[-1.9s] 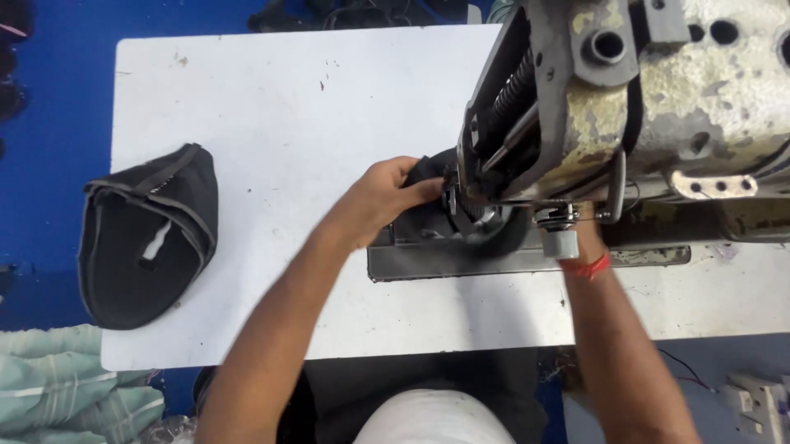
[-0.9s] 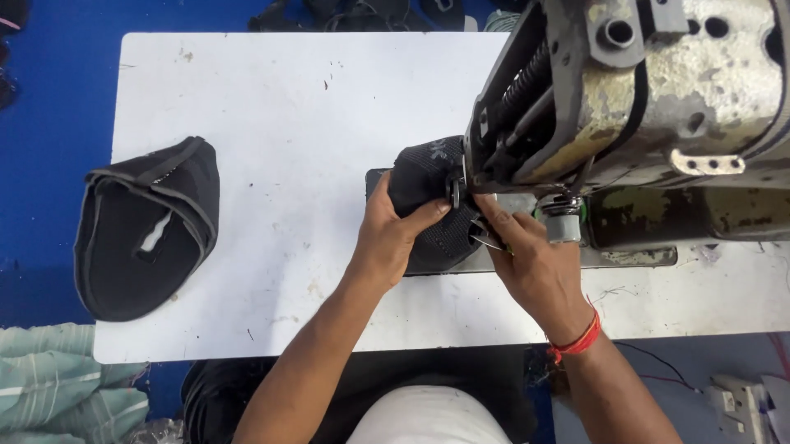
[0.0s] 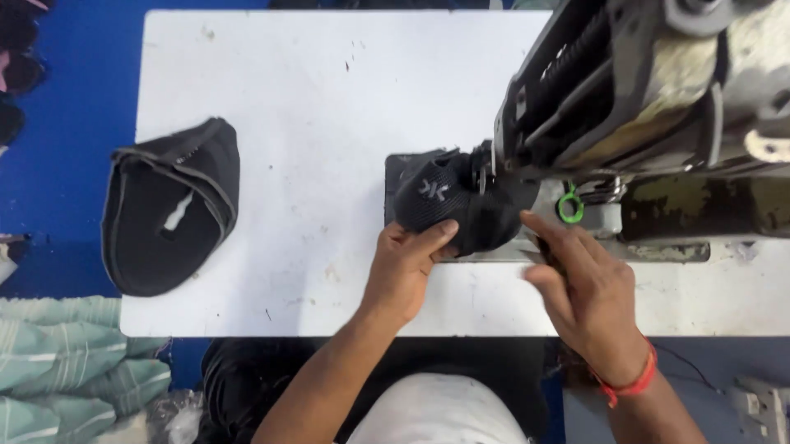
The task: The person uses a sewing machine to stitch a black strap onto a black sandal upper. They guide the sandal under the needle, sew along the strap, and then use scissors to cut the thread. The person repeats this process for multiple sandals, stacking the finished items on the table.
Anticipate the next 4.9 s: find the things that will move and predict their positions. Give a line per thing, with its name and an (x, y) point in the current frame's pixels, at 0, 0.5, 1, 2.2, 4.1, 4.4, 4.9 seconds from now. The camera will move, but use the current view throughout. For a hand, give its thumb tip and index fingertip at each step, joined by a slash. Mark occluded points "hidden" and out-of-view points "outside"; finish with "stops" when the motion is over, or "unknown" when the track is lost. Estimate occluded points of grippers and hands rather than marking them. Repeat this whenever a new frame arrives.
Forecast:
black sandal upper with strap: (462, 205) (451, 203) (453, 158) (453, 124) stops
black sandal upper with strap: (167, 221) (167, 221) (167, 221) (166, 234) (477, 336) (510, 346) (501, 241)
green-handled thread snips: (543, 253) (514, 271) (520, 243) (521, 299) hidden (582, 291) (560, 215)
left hand: (449, 226)/(453, 217) (441, 233)/(443, 225) (452, 191)/(451, 184) (238, 182)/(236, 198) (445, 273)/(448, 272) (490, 286)/(493, 282) (490, 260)/(464, 236)
right hand: (524, 264)/(529, 212) (494, 246)/(491, 217) (514, 218)/(498, 186) (508, 284)/(505, 276) (602, 443)/(592, 389) (537, 324)/(550, 282) (509, 243)/(543, 206)

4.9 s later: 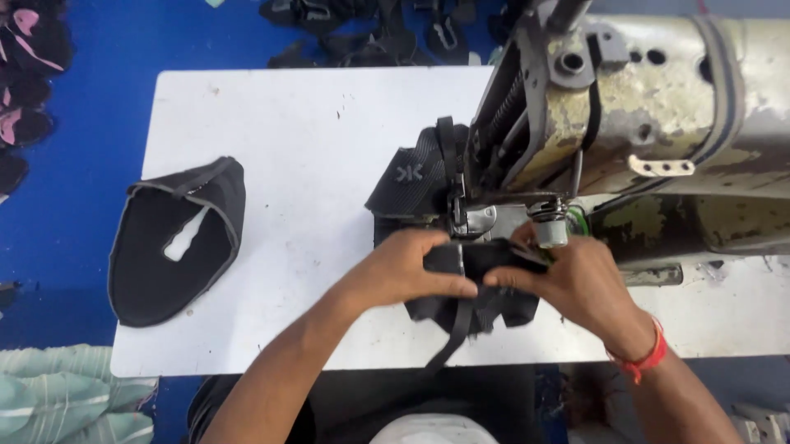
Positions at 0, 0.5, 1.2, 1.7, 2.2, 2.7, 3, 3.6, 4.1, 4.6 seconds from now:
black sandal upper with strap: (474, 284) (463, 265) (463, 270) (456, 254) (461, 247) (456, 245) (455, 244) (452, 240) (447, 240) (447, 245)
green-handled thread snips: (531, 257) (517, 284) (494, 330) (546, 306) (538, 307) (488, 361) (482, 360) (524, 283) (503, 253) (510, 229)
left hand: (469, 302)/(446, 279) (461, 272)/(443, 261) (476, 260)/(457, 233) (446, 300)/(438, 253) (462, 271)/(450, 237) (446, 281)/(440, 235) (444, 280)/(440, 236) (457, 273)/(438, 242) (448, 241)/(429, 213) (451, 233)/(430, 204)
right hand: (486, 285)/(516, 249) (484, 261)/(495, 236) (489, 311)/(480, 278) (498, 276)/(499, 259) (493, 282)/(493, 269) (471, 326)/(463, 305) (470, 328)/(460, 304) (484, 275)/(491, 243) (484, 239)/(481, 217) (487, 221)/(485, 209)

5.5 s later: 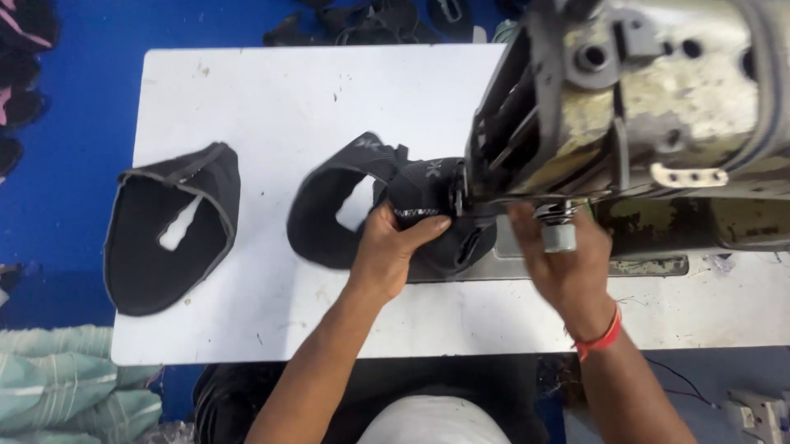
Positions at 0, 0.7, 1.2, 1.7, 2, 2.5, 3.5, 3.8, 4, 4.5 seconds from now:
black sandal upper with strap: (338, 205) (338, 205) (338, 205) (368, 262) (347, 239) (292, 237) (266, 55) hidden hidden hidden
black sandal upper with strap: (442, 212) (433, 200) (434, 197) (438, 216) (439, 224) (421, 216) (421, 216) (441, 224) (448, 240) (442, 225)
green-handled thread snips: hidden (494, 238) (494, 246) (500, 251) (503, 248) (425, 231) (457, 282) (495, 302) (489, 275) (494, 281)
left hand: (446, 222)/(440, 202) (443, 205)/(441, 191) (445, 202)/(433, 183) (383, 144)/(388, 176) (381, 181)/(373, 181) (337, 218)/(312, 245) (392, 154)/(382, 188) (409, 193)/(421, 181) (434, 253)/(434, 240) (423, 242)/(424, 232)
right hand: (525, 214)/(528, 202) (492, 236)/(474, 192) (484, 246)/(476, 194) (488, 250)/(481, 199) (491, 251)/(482, 197) (410, 241)/(439, 222) (434, 289)/(457, 263) (483, 296)/(484, 263) (488, 283)/(483, 237) (488, 263)/(482, 235)

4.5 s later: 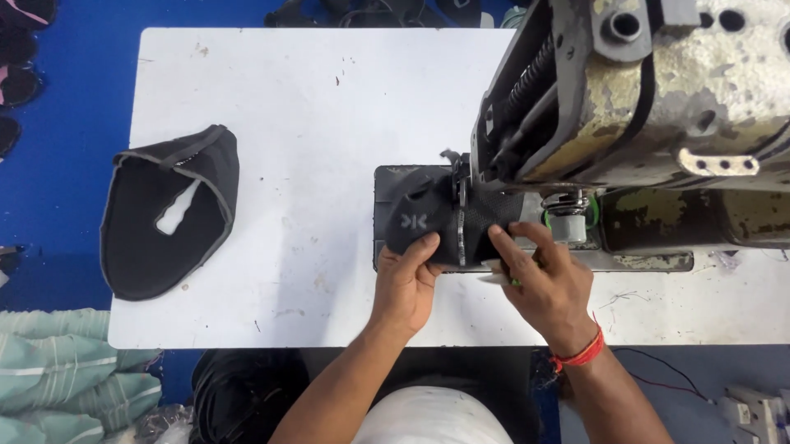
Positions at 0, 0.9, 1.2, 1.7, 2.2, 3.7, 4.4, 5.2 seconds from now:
black sandal upper with strap: (452, 220) (447, 154) (444, 167) (436, 228) (450, 268) (464, 272) (458, 268) (460, 286)
green-handled thread snips: (504, 277) hidden hidden hidden hidden (515, 314) (511, 308) (494, 241)
left hand: (432, 237)/(432, 227) (436, 168)/(414, 174) (448, 134)/(434, 118) (461, 197)/(502, 175) (464, 247)/(442, 227) (454, 254)/(445, 260) (449, 252)/(442, 254) (460, 270)/(456, 257)

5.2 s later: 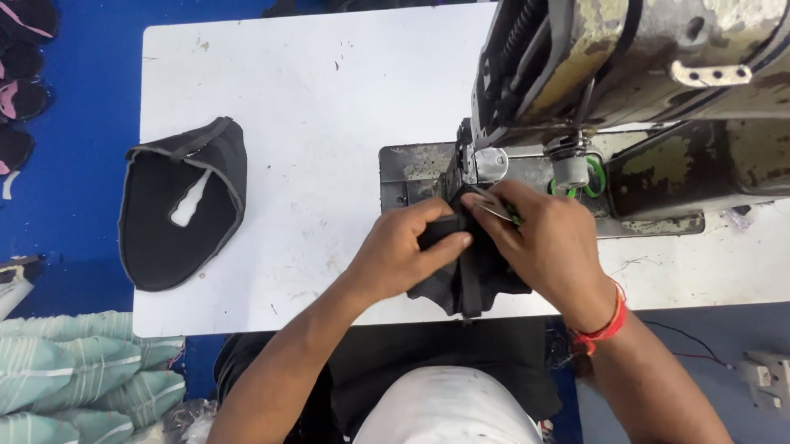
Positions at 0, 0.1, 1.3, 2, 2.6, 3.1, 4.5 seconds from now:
black sandal upper with strap: (467, 257) (460, 250) (468, 214) (460, 193) (453, 198) (451, 195) (450, 182)
green-handled thread snips: (499, 208) (500, 200) hidden (524, 263) (484, 272) (489, 283) (525, 191)
left hand: (466, 241)/(461, 229) (456, 227)/(457, 222) (463, 198)/(453, 194) (413, 223)/(401, 182) (445, 231)/(428, 180) (451, 220)/(426, 178) (458, 183)/(425, 144)
right hand: (472, 208)/(492, 203) (477, 214)/(493, 202) (494, 178)/(489, 156) (498, 226)/(493, 201) (470, 242)/(466, 217) (475, 261)/(465, 231) (496, 178)/(500, 173)

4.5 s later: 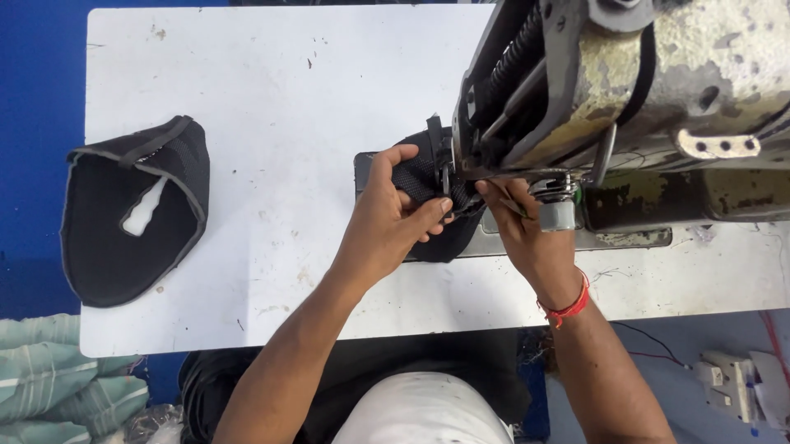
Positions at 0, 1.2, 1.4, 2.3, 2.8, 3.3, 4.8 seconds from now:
black sandal upper with strap: (437, 195) (431, 200) (425, 200) (430, 203) (429, 210) (417, 187) (406, 142)
black sandal upper with strap: (136, 211) (136, 211) (136, 211) (136, 211) (136, 211) (136, 211) (216, 241)
green-handled thread snips: (513, 206) (495, 241) (486, 234) (503, 236) (484, 278) (488, 267) hidden
left hand: (445, 198)/(412, 153) (441, 202)/(437, 180) (435, 203)/(431, 176) (399, 160)/(412, 162) (432, 234)/(432, 235) (423, 209)/(425, 199) (293, 232)/(270, 238)
right hand: (484, 191)/(488, 186) (500, 220)/(481, 190) (496, 232)/(470, 191) (493, 227)/(489, 189) (468, 242)/(463, 222) (466, 232)/(466, 211) (467, 292)/(464, 267)

